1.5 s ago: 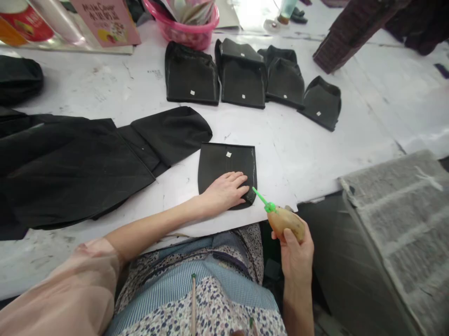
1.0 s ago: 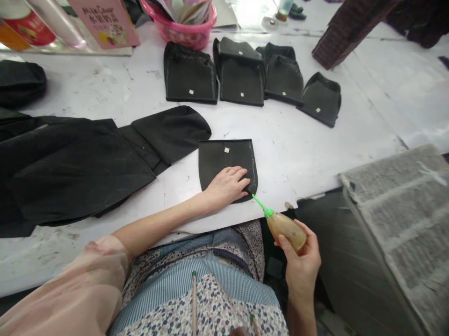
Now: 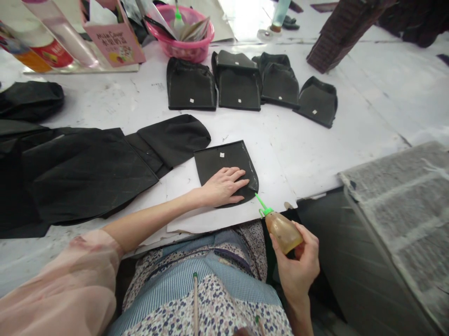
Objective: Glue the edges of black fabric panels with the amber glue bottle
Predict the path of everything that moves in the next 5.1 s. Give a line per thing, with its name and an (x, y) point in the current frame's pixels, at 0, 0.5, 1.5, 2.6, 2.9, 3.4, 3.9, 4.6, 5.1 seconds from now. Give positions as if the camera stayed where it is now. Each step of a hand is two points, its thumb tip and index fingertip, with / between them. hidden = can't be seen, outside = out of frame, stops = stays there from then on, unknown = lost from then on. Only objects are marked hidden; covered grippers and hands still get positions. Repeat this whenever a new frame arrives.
amber glue bottle with green nozzle: (283, 231) (279, 228) (277, 227) (282, 227) (280, 226) (281, 228) (274, 232) (274, 232) (270, 236)
right hand: (271, 233)/(295, 223) (270, 230)/(290, 220) (267, 231)/(288, 220) (271, 228)/(292, 220) (271, 229)/(291, 219) (272, 231)/(291, 222) (265, 236)/(284, 224) (265, 237)/(284, 224) (261, 241)/(279, 226)

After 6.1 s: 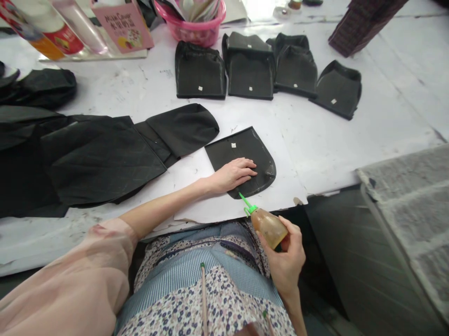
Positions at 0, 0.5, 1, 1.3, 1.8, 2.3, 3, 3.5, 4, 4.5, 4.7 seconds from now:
amber glue bottle with green nozzle: (268, 227) (266, 229) (283, 232) (277, 228) (283, 230) (289, 227) (287, 226) (274, 227) (269, 224) (256, 219) (249, 218)
left hand: (250, 177)/(257, 177) (237, 189)/(247, 179) (248, 185)/(251, 175) (254, 183)/(254, 173) (257, 183)/(256, 172) (258, 184)/(257, 172) (259, 182)/(257, 172) (258, 181)/(255, 173) (241, 175)/(242, 169) (238, 174)/(239, 170) (236, 167)/(237, 169)
right hand: (260, 232)/(279, 218) (259, 234)/(277, 220) (272, 234)/(293, 222) (268, 232)/(289, 221) (272, 231)/(295, 224) (277, 226)/(302, 222) (275, 228)/(297, 222) (266, 228)/(286, 221) (259, 228)/(280, 218) (247, 223)/(266, 211) (242, 223)/(260, 210)

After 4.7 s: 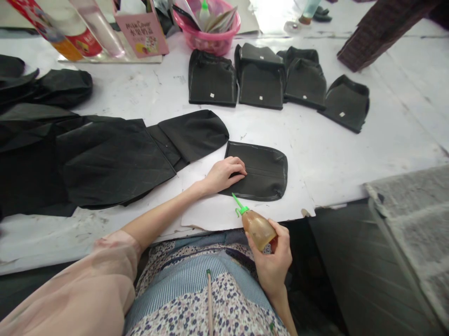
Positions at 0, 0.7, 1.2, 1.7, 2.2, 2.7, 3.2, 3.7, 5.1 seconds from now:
amber glue bottle with green nozzle: (257, 229) (247, 221) (329, 226) (448, 225) outside outside outside outside hidden
black fabric panel with white sticker: (255, 172) (255, 172) (252, 175) (245, 177) (245, 176) (280, 166) (357, 93) (347, 116) (344, 114)
left hand: (244, 175)/(245, 177) (242, 171)/(244, 173) (235, 163)/(235, 164) (228, 164)/(218, 168) (238, 168)/(221, 171) (280, 152)/(280, 144) (373, 99)/(373, 89) (348, 131)/(347, 127) (171, 149)/(177, 148)
right hand: (249, 233)/(268, 221) (241, 226)/(257, 212) (343, 227)/(329, 213) outside outside outside stops

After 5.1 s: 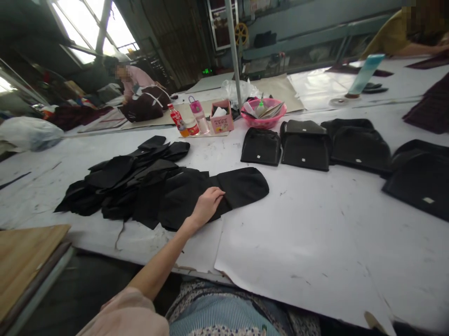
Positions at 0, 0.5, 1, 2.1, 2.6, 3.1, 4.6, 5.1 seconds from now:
black fabric panel with white sticker: hidden hidden hidden (279, 245) (280, 244) (281, 245) (292, 262) (273, 237)
plain black rounded fabric piece: (200, 198) (195, 202) (198, 200) (279, 240) (280, 238) (279, 192) (236, 187) (236, 187)
left hand: (221, 196)/(225, 195) (213, 200)/(214, 197) (215, 200)/(213, 197) (276, 269)/(280, 249) (276, 255)/(276, 258) (268, 168)/(269, 166) (300, 204)/(299, 205) (290, 249)/(291, 235)

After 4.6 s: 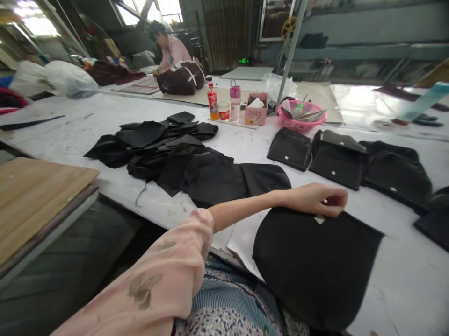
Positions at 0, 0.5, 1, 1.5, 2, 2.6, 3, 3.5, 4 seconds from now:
amber glue bottle with green nozzle: hidden hidden (419, 306) (388, 281) (377, 269) (381, 277) (379, 290) (379, 310) (378, 331)
black fabric panel with white sticker: (316, 264) (289, 238) stops
left hand: (336, 213)/(336, 213) (307, 253)/(310, 240) (307, 295)/(317, 264) (306, 295)/(317, 268) unknown

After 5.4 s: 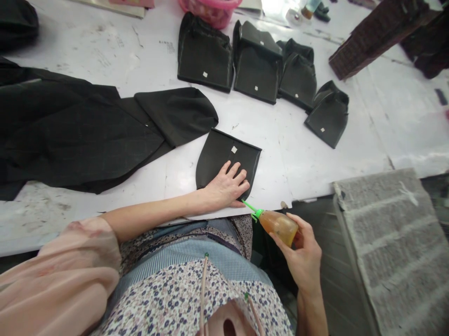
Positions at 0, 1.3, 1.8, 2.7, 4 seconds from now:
amber glue bottle with green nozzle: (279, 227) (282, 227) (272, 223) (277, 224) (267, 226)
black fabric panel with white sticker: (227, 167) (229, 163) (229, 163) (231, 163) (236, 161)
left hand: (244, 204)/(244, 183) (243, 198)/(248, 176) (239, 197)/(249, 174) (248, 188)/(252, 170) (241, 182)/(248, 172)
right hand: (272, 231)/(287, 214) (274, 231)/(292, 216) (266, 228)/(282, 216) (268, 228)/(287, 218) (258, 230)/(275, 218)

